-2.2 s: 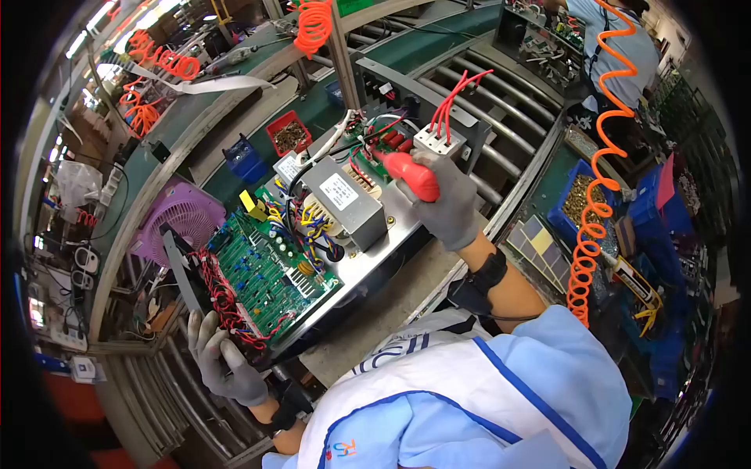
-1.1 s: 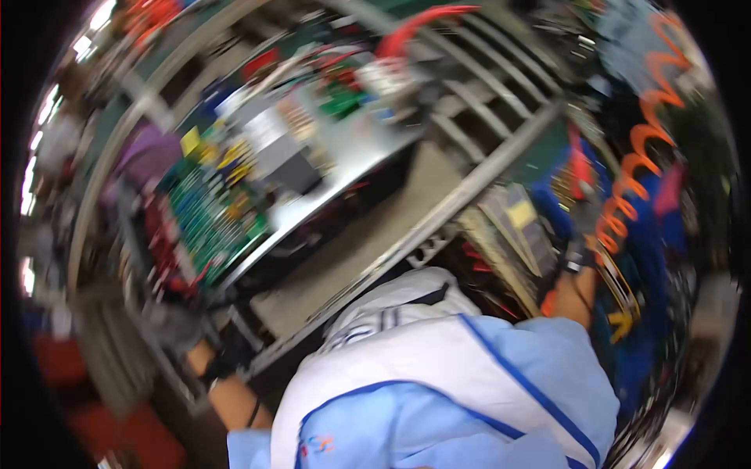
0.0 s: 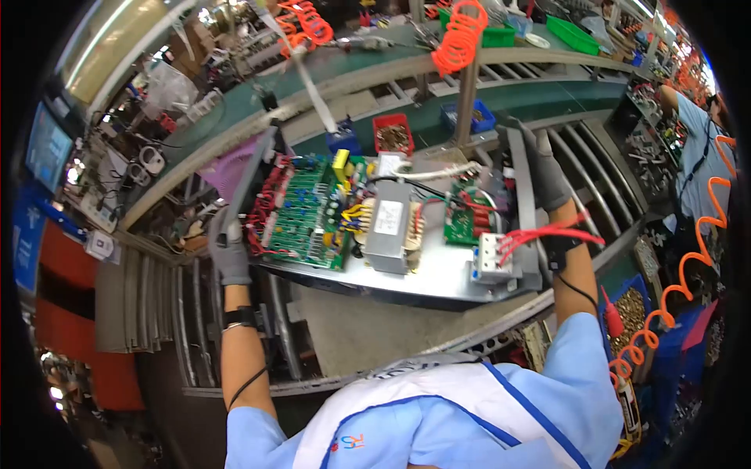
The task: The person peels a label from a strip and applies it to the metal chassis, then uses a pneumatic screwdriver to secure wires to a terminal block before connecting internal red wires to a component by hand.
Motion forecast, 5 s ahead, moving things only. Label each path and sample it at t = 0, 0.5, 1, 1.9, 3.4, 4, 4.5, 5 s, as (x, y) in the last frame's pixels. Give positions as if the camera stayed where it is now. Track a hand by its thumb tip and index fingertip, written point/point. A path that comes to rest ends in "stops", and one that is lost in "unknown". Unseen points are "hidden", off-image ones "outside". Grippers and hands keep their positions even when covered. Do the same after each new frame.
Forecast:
grey metal chassis with electronics: (387, 223) (400, 227) (435, 220) (383, 170) (383, 170) (383, 170) (427, 223) (457, 236)
long white label strip: (307, 80) (307, 80) (307, 80) (279, 9) (311, 40) (300, 52) (287, 64) (287, 64)
left hand: (235, 221)/(227, 209) (266, 169)/(264, 161) (329, 107)/(320, 98) (262, 11)/(270, 13) (273, 13)/(282, 8) (249, 27)/(248, 28) (490, 344)/(504, 326) (521, 377)/(552, 346)
right hand: (543, 132)/(511, 125) (565, 197)/(557, 182) (603, 268)/(603, 252) outside (253, 10)/(255, 5) (260, 7)/(255, 6) (681, 152)/(662, 128) (624, 340)/(634, 315)

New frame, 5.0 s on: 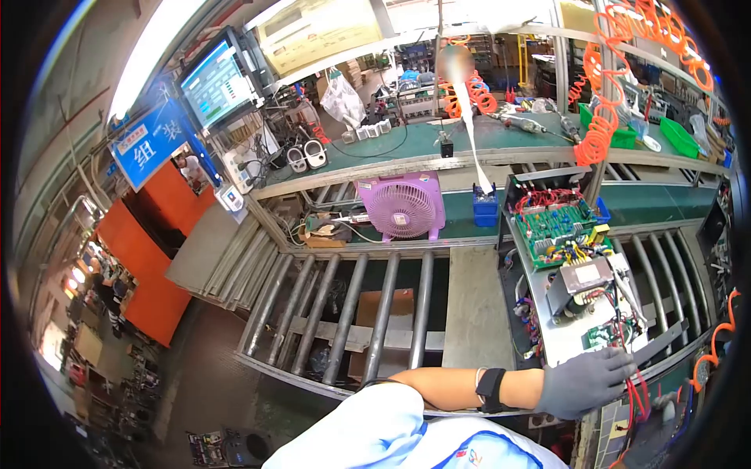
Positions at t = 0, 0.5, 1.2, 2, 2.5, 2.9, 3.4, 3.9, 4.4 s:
grey metal chassis with electronics: (581, 287) (602, 306) (599, 312) (598, 315) (603, 325) (590, 338) (554, 337) stops
small sticker label: hidden hidden (635, 364) (637, 357) (589, 376) stops
metal tweezers: hidden hidden hidden hidden hidden hidden hidden (620, 442) (611, 458)
left hand: (595, 407)/(624, 382) (620, 343)/(633, 326) (613, 343)/(631, 329) (617, 342)/(630, 327) (601, 394)/(607, 364) (580, 393)/(586, 378) (570, 450)/(579, 448) (590, 464)/(604, 452) (600, 454)/(610, 438)
right hand: (669, 402)/(681, 386) (646, 407)/(654, 396) (635, 368)/(644, 364) (640, 365)/(650, 364) (670, 340)/(665, 326) (652, 380)/(652, 354) (642, 451)/(647, 446) (619, 445)/(624, 443) (609, 464)/(612, 461)

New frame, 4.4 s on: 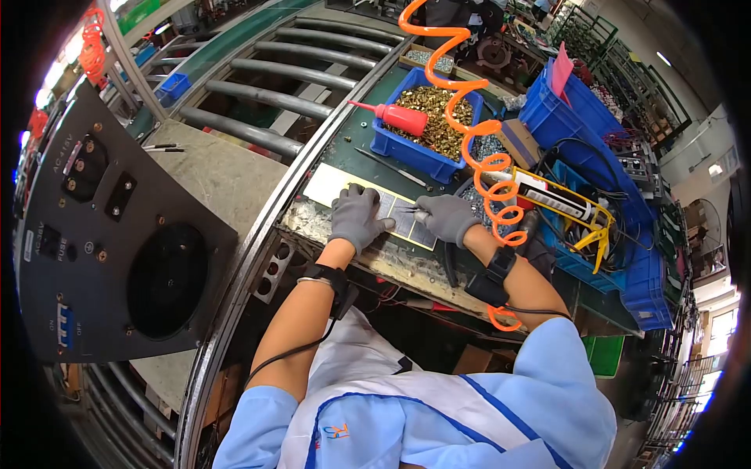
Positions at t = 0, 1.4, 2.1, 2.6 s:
silver rectangular label: (399, 213) (182, 300) (109, 330) (106, 325)
left hand: (388, 223)/(373, 199) (177, 353)/(149, 363) (128, 358)/(106, 349) (131, 359)/(107, 349)
right hand: (417, 215)/(420, 208) (190, 281)/(188, 273) (103, 329)/(102, 311) (103, 326)/(99, 315)

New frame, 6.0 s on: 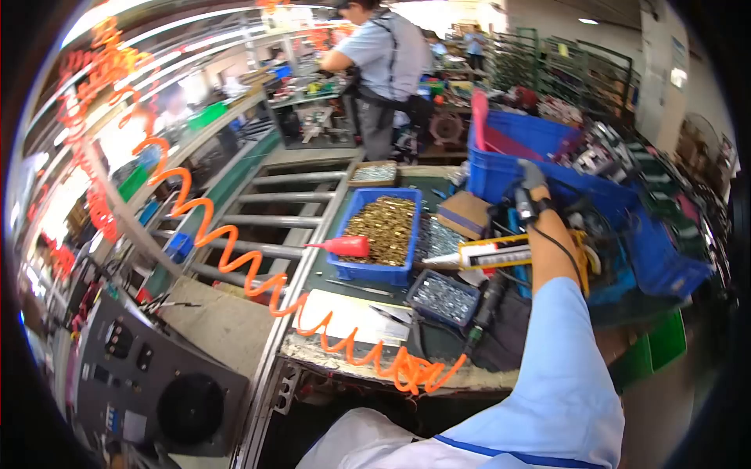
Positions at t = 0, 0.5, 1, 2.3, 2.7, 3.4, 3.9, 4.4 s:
black power cable: (563, 193) (520, 110) hidden outside (334, 458) (206, 426) (190, 417) hidden
pneumatic screwdriver with orange hose: (487, 305) (487, 305) (487, 305) hidden (482, 315) (490, 315) (519, 348) (357, 425)
left hand: (154, 440)/(130, 441) (152, 438)/(131, 434) (195, 468)/(187, 455) (211, 424)/(224, 420) (208, 448)/(230, 458) (208, 398)/(235, 402) (199, 393)/(215, 398) (303, 376)/(314, 360)
right hand: (520, 159)/(514, 160) (565, 50)/(552, 53) unknown

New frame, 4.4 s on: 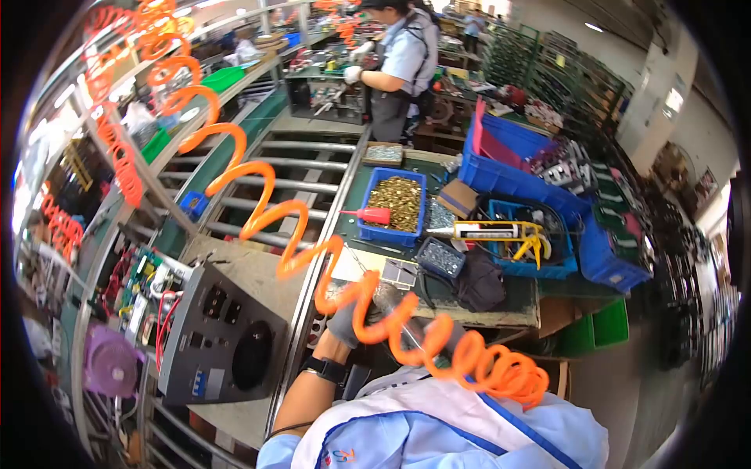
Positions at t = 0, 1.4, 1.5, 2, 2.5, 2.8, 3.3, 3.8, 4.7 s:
black power cable: hidden (284, 338) (282, 333) (278, 329) (287, 334) (284, 336) (277, 341) (272, 344) (274, 350)
pneumatic screwdriver with orange hose: (411, 332) (313, 318) (313, 316) (312, 316) (314, 320) (325, 322) (310, 324) (312, 332) (320, 335)
left hand: (375, 304)/(378, 293) (223, 308)/(235, 296) (223, 304)/(234, 290) (226, 296)/(233, 296) (226, 312)/(237, 297) (218, 304)/(232, 298) (219, 310)/(229, 295) (223, 301)/(229, 308) (214, 322)/(225, 313)
right hand: (421, 334)/(407, 332) (320, 342)/(292, 328) (320, 339)/(292, 325) (315, 343)/(284, 307) (314, 346)/(289, 321) (334, 349)/(306, 321) (318, 349)/(287, 328) (315, 362)/(282, 317) (332, 360)/(299, 344)

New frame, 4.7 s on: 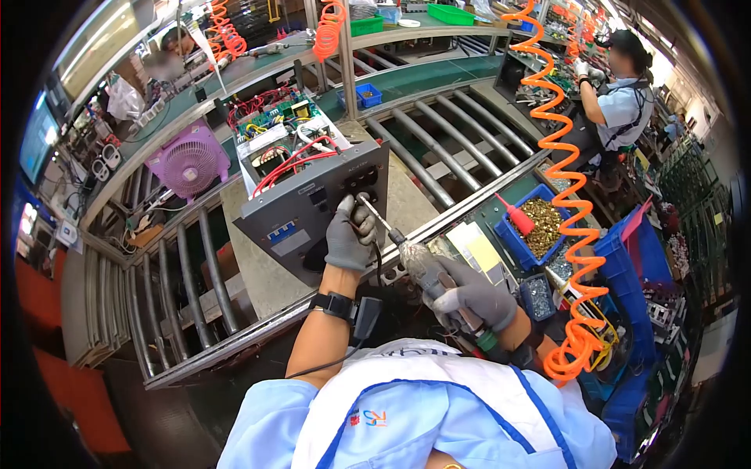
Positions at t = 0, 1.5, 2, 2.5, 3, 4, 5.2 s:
black power cable: (379, 258) (357, 260) (389, 254) (391, 258) (405, 250) (385, 247) (398, 258)
pneumatic screwdriver with orange hose: (432, 277) (425, 272) (439, 292) (444, 292) (445, 277) (446, 271) (447, 293)
left hand: (346, 195)/(364, 195) (337, 211)/(353, 217) (353, 197)/(374, 193) (361, 199)/(383, 201) (369, 198)/(380, 200) (370, 215)/(374, 213) (349, 208)/(364, 202)
right hand: (443, 305)/(418, 270) (433, 304)/(408, 264) (458, 324)/(426, 285) (457, 327)/(427, 283) (454, 308)/(428, 264) (435, 299)/(438, 272) (452, 327)/(435, 273)

